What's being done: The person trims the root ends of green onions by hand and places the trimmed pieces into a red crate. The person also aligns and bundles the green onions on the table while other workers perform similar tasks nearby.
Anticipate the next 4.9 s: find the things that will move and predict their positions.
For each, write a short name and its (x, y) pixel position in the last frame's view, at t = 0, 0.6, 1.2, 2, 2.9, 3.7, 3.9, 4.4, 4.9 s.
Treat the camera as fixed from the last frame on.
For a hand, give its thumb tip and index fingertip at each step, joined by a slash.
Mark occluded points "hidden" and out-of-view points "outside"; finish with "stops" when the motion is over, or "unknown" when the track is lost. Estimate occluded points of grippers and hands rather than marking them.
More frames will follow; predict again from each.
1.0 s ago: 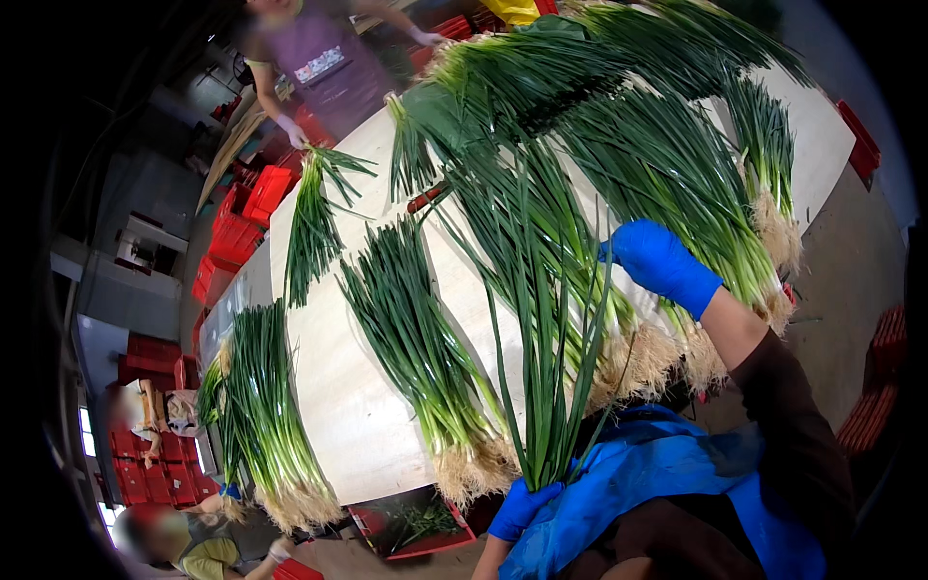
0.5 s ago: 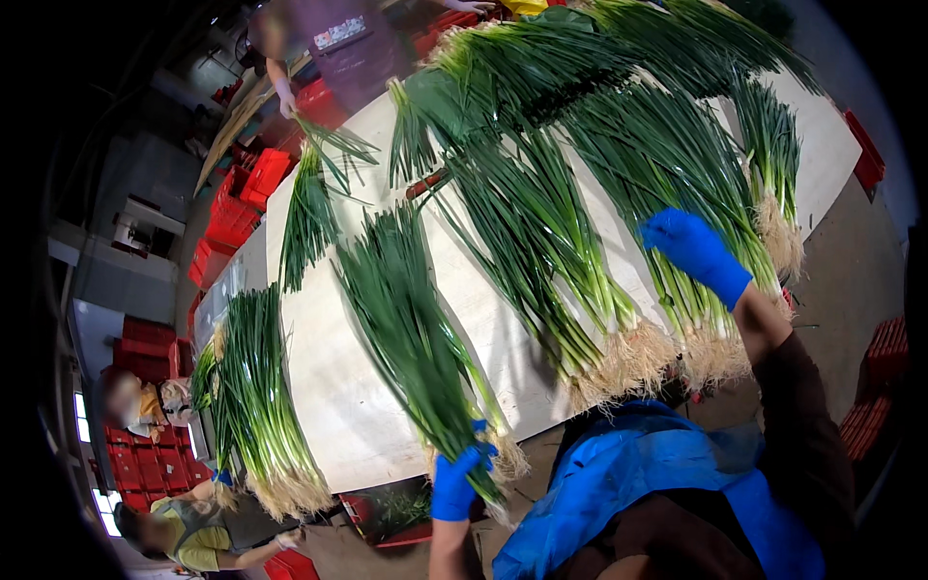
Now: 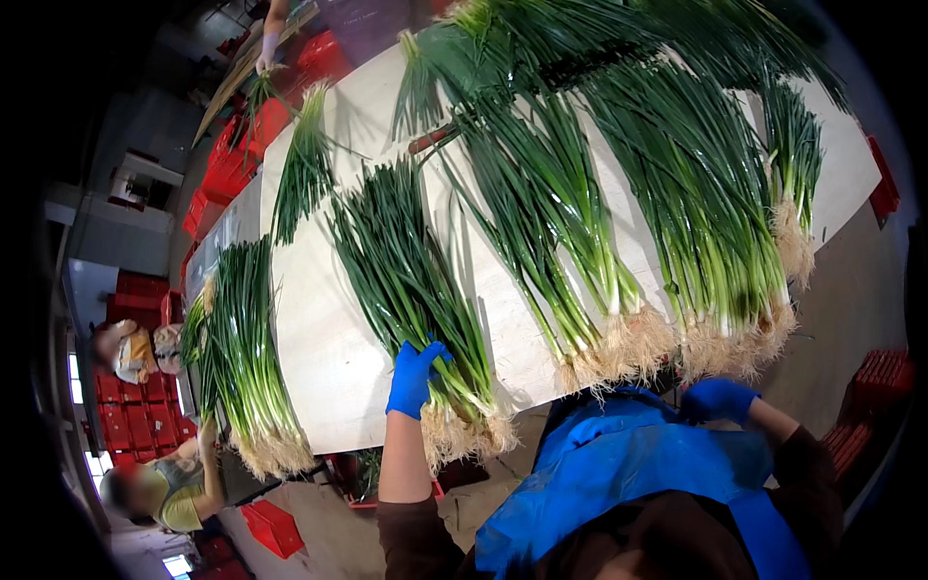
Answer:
bunch of green onions: (522, 268) (522, 268) (527, 267) (510, 282) (514, 284) (506, 283) (505, 277) (508, 278) (515, 287)
green onion leaf: hidden hidden hidden hidden hidden (580, 274) (571, 295) (629, 351) hidden
left hand: (438, 347)/(431, 340) (521, 362)/(496, 329) (559, 323)/(536, 304) (531, 340)/(529, 321) (555, 346)/(556, 330) (544, 346)/(553, 338) (548, 328)/(556, 318) (543, 338)/(554, 316) (552, 346)/(556, 331)
right hand: (686, 420)/(686, 419) (721, 395)/(724, 393) (572, 338)/(578, 299) (565, 326)/(569, 326) (559, 347)/(562, 345) (572, 331)/(559, 334) (582, 354)/(566, 362) (709, 406)/(717, 401) (559, 370)/(553, 355)

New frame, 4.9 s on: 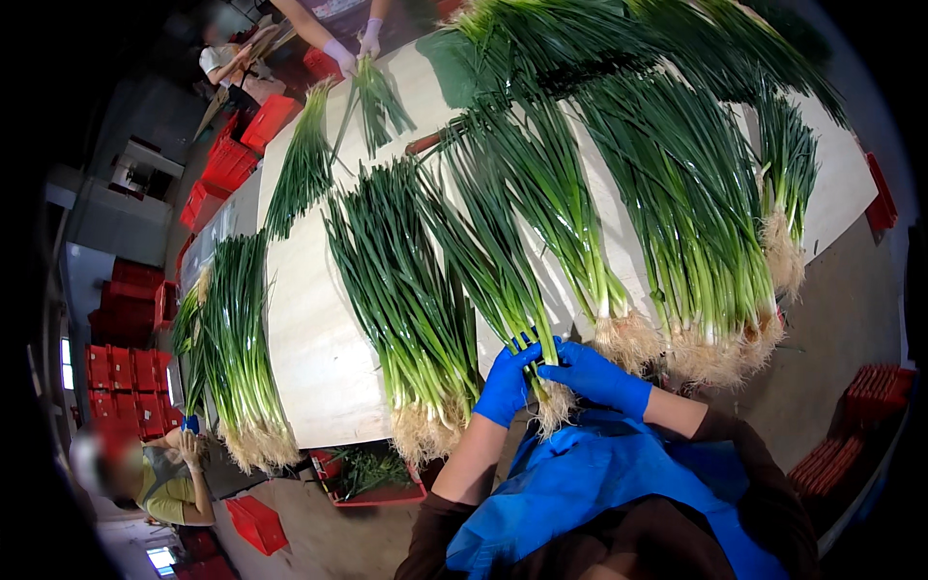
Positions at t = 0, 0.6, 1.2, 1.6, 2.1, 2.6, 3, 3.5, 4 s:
bunch of green onions: (502, 286) (495, 291) (496, 288) (447, 301) (493, 284) (475, 307) (471, 325) (433, 323) (433, 295)
green onion leaf: hidden hidden hidden (591, 309) (816, 275) hidden hidden hidden hidden
single green onion: hidden hidden hidden hidden hidden hidden (492, 316) (491, 294) (620, 263)
left hand: (537, 347)/(542, 333) (534, 358)/(532, 339) (532, 353)/(539, 338) (490, 339)/(487, 325) (526, 342)/(500, 325) (506, 383)/(506, 361) (497, 405)/(505, 383) (490, 396)/(489, 373) (489, 367)/(488, 351)
right hand: (543, 371)/(538, 356) (534, 335)/(547, 325) (537, 372)/(538, 376) (603, 388)/(598, 394) (776, 307)/(769, 302) (761, 310)/(762, 284) (503, 336)/(503, 331) (485, 334)/(478, 317) (602, 293)/(601, 267)

